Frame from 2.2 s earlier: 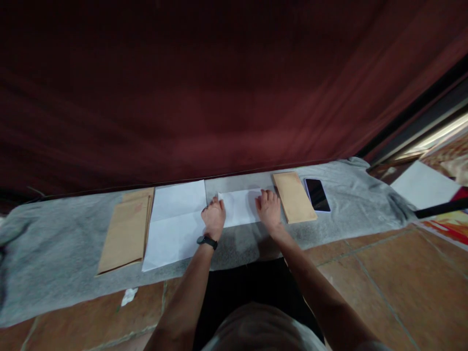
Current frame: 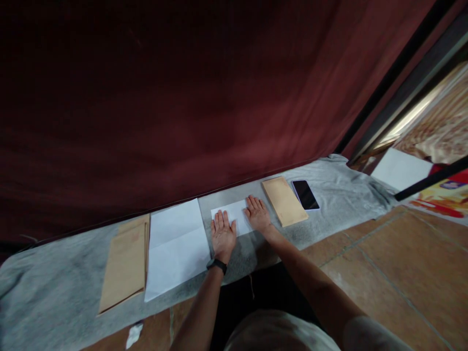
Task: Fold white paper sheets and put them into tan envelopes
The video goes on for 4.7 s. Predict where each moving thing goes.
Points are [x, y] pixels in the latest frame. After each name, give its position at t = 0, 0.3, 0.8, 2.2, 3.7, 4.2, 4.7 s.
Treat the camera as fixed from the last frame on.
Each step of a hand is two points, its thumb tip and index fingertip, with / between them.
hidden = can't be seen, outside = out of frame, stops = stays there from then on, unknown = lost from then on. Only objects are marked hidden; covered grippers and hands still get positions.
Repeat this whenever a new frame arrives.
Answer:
left hand: [233, 223]/[224, 213] [233, 223]/[224, 213] [240, 227]/[235, 214] [228, 221]/[220, 212] [228, 224]/[220, 214] [243, 239]/[236, 221] [226, 229]/[233, 223]
right hand: [246, 210]/[248, 199] [243, 226]/[241, 214] [251, 227]/[252, 214] [251, 227]/[252, 214] [256, 218]/[256, 216] [257, 220]/[258, 220] [262, 221]/[262, 211]

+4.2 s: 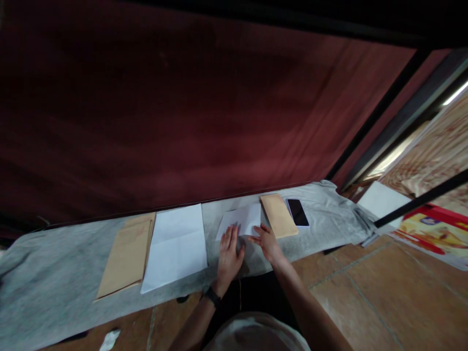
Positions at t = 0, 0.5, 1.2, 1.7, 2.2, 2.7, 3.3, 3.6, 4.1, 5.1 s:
folded white paper sheet: [240, 221] [227, 224] [240, 240] stops
left hand: [239, 244]/[235, 227] [225, 234]/[231, 229] [246, 261]/[247, 252] [241, 255]/[239, 242] [238, 249]/[234, 235] [243, 242]/[240, 229] [236, 242]/[230, 229] [233, 243]/[230, 229] [235, 241]/[230, 228] [235, 240]/[228, 229]
right hand: [254, 227]/[254, 228] [257, 229]/[258, 222] [263, 245]/[261, 234] [252, 246]/[249, 236] [250, 248]/[251, 235] [254, 247]/[258, 233] [253, 244]/[254, 230] [236, 238]/[234, 228] [245, 235]/[247, 224] [249, 235]/[252, 224]

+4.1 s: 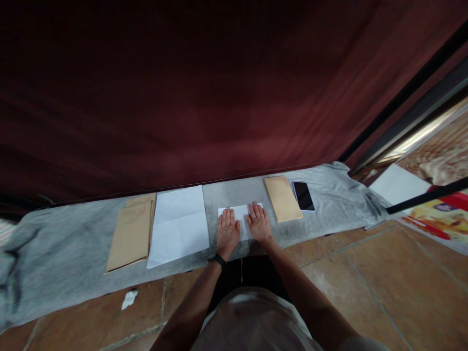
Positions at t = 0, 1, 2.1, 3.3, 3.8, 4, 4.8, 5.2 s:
left hand: [237, 223]/[232, 210] [237, 222]/[229, 211] [242, 247]/[241, 231] [249, 217]/[244, 205] [251, 241]/[250, 226] [249, 251]/[247, 234] [238, 246]/[231, 230] [242, 224]/[236, 212]
right hand: [247, 217]/[249, 206] [251, 218]/[254, 206] [247, 245]/[248, 230] [257, 244]/[259, 229] [257, 245]/[259, 229] [256, 243]/[259, 228] stops

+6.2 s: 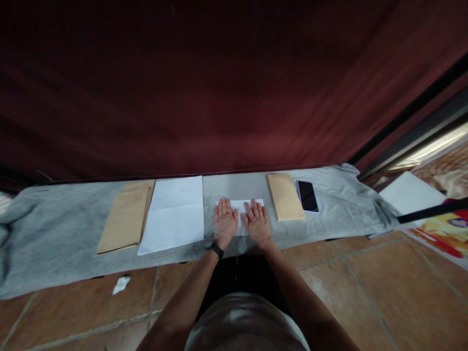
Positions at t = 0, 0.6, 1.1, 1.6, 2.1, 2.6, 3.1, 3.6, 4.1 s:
left hand: [235, 212]/[227, 202] [238, 221]/[236, 208] [238, 225]/[230, 210] [239, 226]/[230, 210] [242, 240]/[243, 225] [242, 248]/[244, 230] [242, 246]/[241, 230] [241, 245]/[243, 229] [239, 231]/[239, 218]
right hand: [244, 216]/[246, 204] [245, 216]/[248, 203] [250, 215]/[255, 203] [244, 233]/[245, 219] [250, 236]/[255, 221] [257, 239]/[263, 223] [240, 226]/[240, 215] [248, 209]/[252, 199] [249, 224]/[250, 211]

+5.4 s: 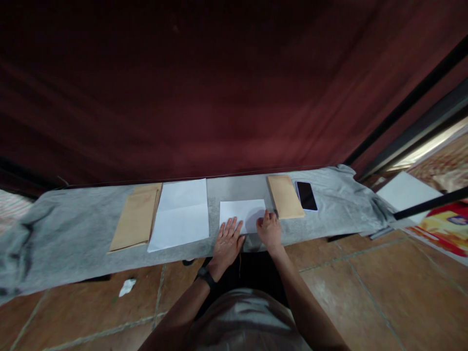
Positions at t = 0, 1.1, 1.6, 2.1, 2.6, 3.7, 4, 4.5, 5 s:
left hand: [243, 237]/[243, 224] [220, 239]/[222, 227] [260, 233]/[265, 225] [243, 221]/[244, 209] [236, 249]/[240, 233] [231, 245]/[236, 240] [230, 239]/[232, 236] [230, 218]/[229, 224] [229, 208]/[229, 211]
right hand: [262, 220]/[266, 212] [259, 236]/[249, 231] [262, 251]/[252, 244] [260, 250]/[251, 243] [263, 248]/[249, 236] [264, 243]/[256, 236] [263, 234]/[261, 237] [261, 217]/[259, 219] [258, 208]/[261, 212]

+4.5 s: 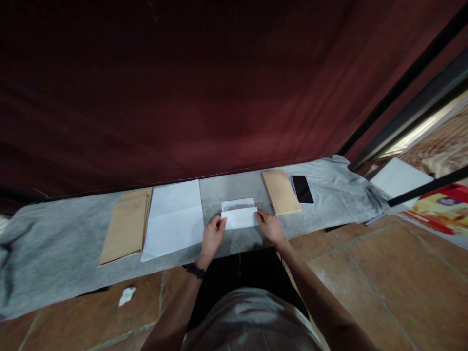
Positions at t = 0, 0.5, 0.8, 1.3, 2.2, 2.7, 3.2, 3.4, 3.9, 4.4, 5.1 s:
left hand: [225, 219]/[225, 225] [224, 209]/[224, 212] [224, 208]/[222, 211] [224, 208]/[222, 210] [224, 208]/[222, 210] [222, 210]/[219, 208] [245, 229]/[240, 216] [243, 230]/[239, 216] [241, 230]/[238, 215] [245, 223]/[245, 211] [229, 220]/[224, 209]
right hand: [257, 215]/[256, 217] [254, 206]/[257, 209] [254, 205]/[256, 206] [243, 224]/[242, 211] [241, 226]/[240, 212] [241, 225]/[240, 212] [243, 224]/[241, 212] [244, 220]/[242, 209] [247, 208]/[245, 198] [248, 225]/[245, 213] [247, 224]/[245, 212]

